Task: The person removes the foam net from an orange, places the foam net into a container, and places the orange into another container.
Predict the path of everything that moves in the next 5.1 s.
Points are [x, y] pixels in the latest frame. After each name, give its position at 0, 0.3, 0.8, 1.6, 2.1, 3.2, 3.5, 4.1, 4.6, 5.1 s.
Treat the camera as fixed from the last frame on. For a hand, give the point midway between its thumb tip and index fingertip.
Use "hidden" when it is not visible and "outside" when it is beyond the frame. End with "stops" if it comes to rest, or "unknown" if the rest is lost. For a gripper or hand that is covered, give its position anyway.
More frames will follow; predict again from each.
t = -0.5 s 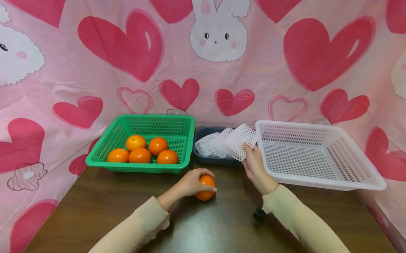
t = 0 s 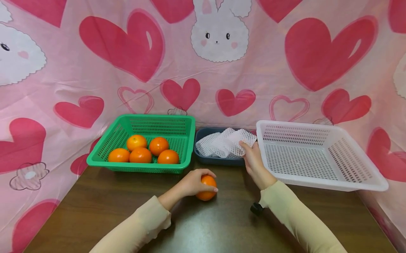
orange: [206, 188] [206, 187] [206, 188] [206, 188] [208, 183] [183, 150] [179, 142] [177, 135] [178, 141] hidden
white foam net: [240, 143] [240, 141] [235, 142] [232, 143] [234, 143] [238, 144] stops
left hand: [216, 185] [216, 185] [217, 186] [215, 189] [217, 182] [190, 146] [183, 137] [180, 129] [180, 137] unknown
right hand: [245, 140] [247, 141] [231, 146] [232, 148] [234, 143] [204, 149] [194, 154] [189, 156] [188, 156] unknown

